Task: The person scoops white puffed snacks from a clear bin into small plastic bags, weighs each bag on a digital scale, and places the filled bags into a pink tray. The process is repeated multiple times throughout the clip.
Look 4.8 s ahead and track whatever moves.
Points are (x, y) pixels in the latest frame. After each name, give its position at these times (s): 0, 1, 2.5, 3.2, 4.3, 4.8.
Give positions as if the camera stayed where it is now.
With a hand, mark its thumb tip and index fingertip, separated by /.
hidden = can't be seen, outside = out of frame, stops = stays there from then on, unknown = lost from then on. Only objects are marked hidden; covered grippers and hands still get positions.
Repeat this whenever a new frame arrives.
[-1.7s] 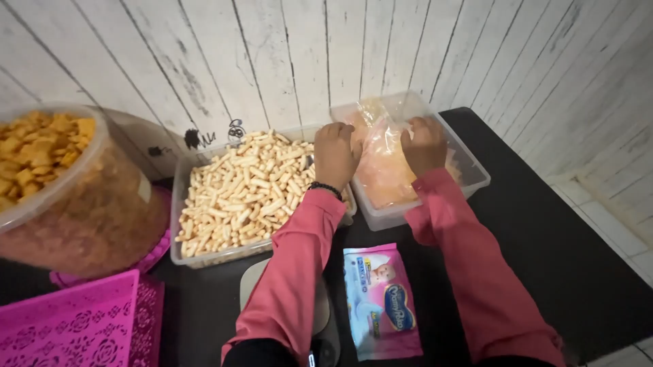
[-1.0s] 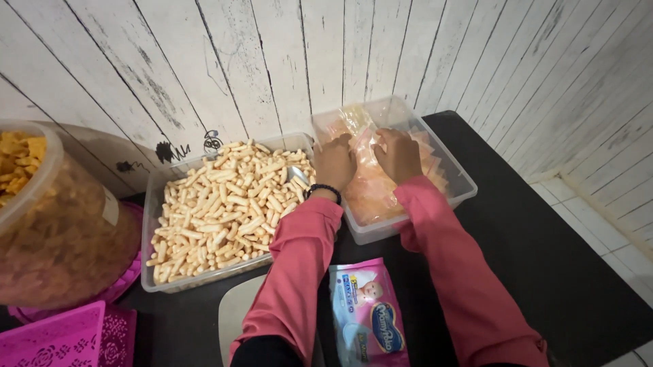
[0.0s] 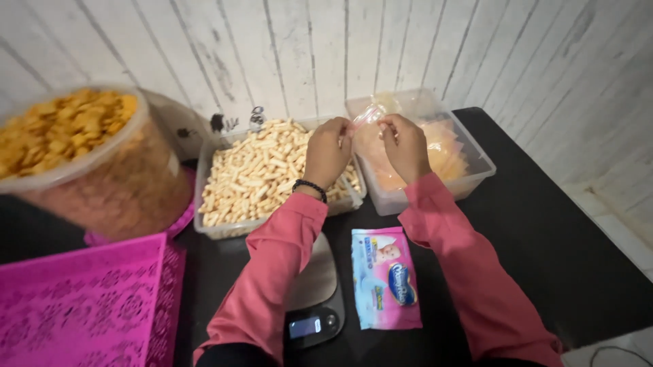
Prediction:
small clear zip bag: (367, 139) (271, 197) (273, 191) (271, 200) (230, 201) (224, 194)
metal spoon: (347, 180) (347, 180) (347, 180) (347, 180) (334, 170) (313, 137)
left hand: (350, 135)/(351, 128) (266, 200)/(247, 187) (251, 195)/(252, 178) (286, 213)/(258, 170) (252, 196)/(220, 172) (245, 192)/(212, 167)
right hand: (381, 126)/(377, 124) (288, 184)/(285, 180) (289, 183)/(285, 176) (281, 190)/(277, 185) (340, 186)/(346, 176) (340, 137)/(334, 139)

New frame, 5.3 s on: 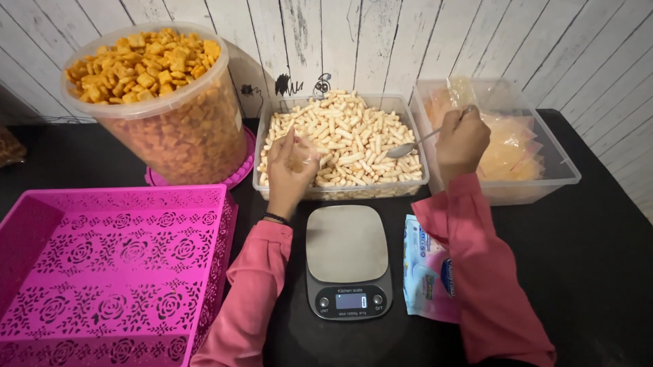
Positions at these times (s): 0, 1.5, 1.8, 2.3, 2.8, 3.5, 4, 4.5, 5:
small clear zip bag: (301, 157) (329, 149) (328, 146) (331, 137) (317, 131) (319, 128) (326, 124) (335, 127) (319, 123)
metal spoon: (420, 141) (378, 130) (372, 120) (359, 99) (382, 93) (400, 131) (396, 113) (371, 102) (424, 106)
left hand: (320, 160)/(293, 130) (344, 163)/(325, 123) (345, 157)/(326, 120) (350, 149)/(321, 106) (339, 135)/(313, 105) (340, 130)/(314, 105) (344, 136)/(323, 107) (354, 136)/(336, 108) (337, 132)/(317, 108)
right hand: (459, 113)/(456, 124) (418, 115)/(407, 117) (398, 105)/(388, 109) (381, 80)/(372, 89) (428, 75)/(415, 81) (433, 126)/(422, 129) (439, 109)/(428, 112) (403, 79)/(393, 87) (456, 77)/(450, 91)

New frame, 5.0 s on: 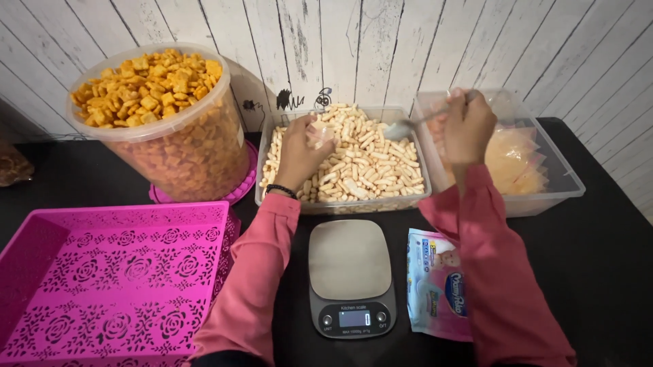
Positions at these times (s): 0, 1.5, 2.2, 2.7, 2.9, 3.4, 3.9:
small clear zip bag: (318, 138) (326, 153) (332, 151) (311, 146) (311, 146) (314, 146) (326, 144)
metal spoon: (420, 121) (397, 149) (366, 131) (409, 120) (407, 145) (394, 151) (380, 126)
left hand: (336, 146)/(316, 122) (342, 160)/(322, 132) (347, 159)/(328, 130) (330, 153)/(308, 128) (332, 152)/(308, 130) (332, 155)/(309, 131) (344, 156)/(320, 128)
right hand: (452, 91)/(447, 104) (431, 140)/(421, 142) (404, 108)/(394, 113) (426, 103)/(421, 108) (427, 126)/(426, 134) (430, 147)/(423, 148) (428, 118)/(417, 120)

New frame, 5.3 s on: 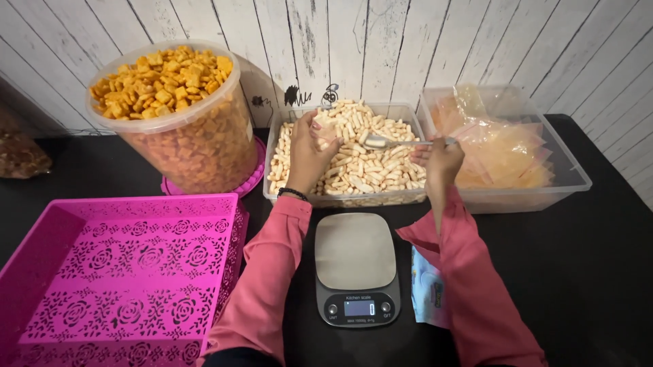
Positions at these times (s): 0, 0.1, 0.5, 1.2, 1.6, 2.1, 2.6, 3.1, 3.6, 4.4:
small clear zip bag: (324, 131) (325, 132) (334, 138) (321, 138) (325, 140) (346, 134) (324, 121) (323, 124) (346, 146) (365, 163)
metal spoon: (403, 143) (404, 139) (382, 118) (395, 144) (409, 134) (379, 120) (400, 130) (397, 155) (415, 182) (415, 182)
left hand: (344, 142)/(317, 113) (346, 144)/(319, 115) (352, 150)/(327, 118) (340, 146)/(315, 119) (344, 149)/(320, 120) (357, 143)/(335, 114) (345, 124)/(318, 102) (339, 117)/(315, 96) (323, 105)/(337, 103) (361, 142)/(359, 140)
right hand: (442, 136)/(433, 139) (447, 133)/(437, 135) (428, 97)/(418, 103) (428, 132)/(419, 135) (446, 128)/(439, 131) (415, 103)/(407, 106) (443, 126)/(431, 128) (430, 145)/(453, 142) (356, 155)/(367, 130) (378, 140)/(375, 136)

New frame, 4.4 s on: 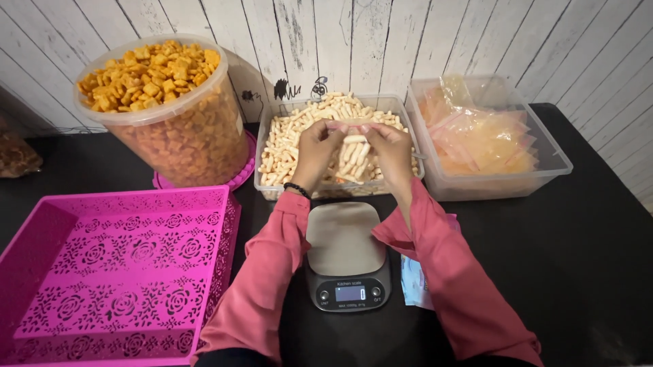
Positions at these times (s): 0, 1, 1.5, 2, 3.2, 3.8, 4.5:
small clear zip bag: (353, 152) (351, 216) (351, 230) (351, 230) (346, 154) (345, 146) (347, 142)
left hand: (348, 131)/(346, 129) (341, 205)/(336, 190) (296, 202)/(294, 195) (294, 207)/(294, 202) (345, 158)/(333, 141) (342, 142)/(339, 143) (343, 135)/(334, 135)
right hand: (365, 128)/(362, 125) (357, 195)/(356, 191) (389, 191)/(389, 186) (398, 197)/(395, 195) (358, 130)/(363, 120) (345, 143)/(347, 140) (345, 130)/(347, 131)

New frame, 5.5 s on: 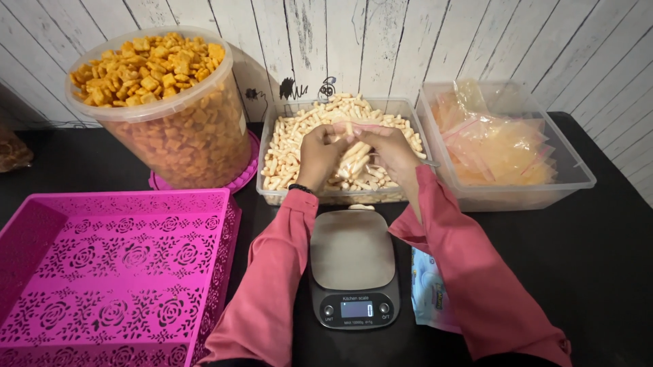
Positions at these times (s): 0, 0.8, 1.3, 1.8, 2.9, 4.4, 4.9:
small clear zip bag: (353, 153) (361, 142) (351, 138) (355, 141) (358, 236) stops
left hand: (351, 139)/(342, 134) (361, 136)/(353, 139) (354, 142)/(344, 142) (355, 148)/(339, 147) (319, 209)/(318, 204) (308, 206)/(307, 204) (345, 209)/(343, 202)
right hand: (356, 128)/(356, 131) (365, 124)/(365, 127) (356, 126)/(357, 136) (355, 138)/(363, 147) (372, 209)/(376, 205) (395, 203)/(389, 206) (368, 202)/(370, 197)

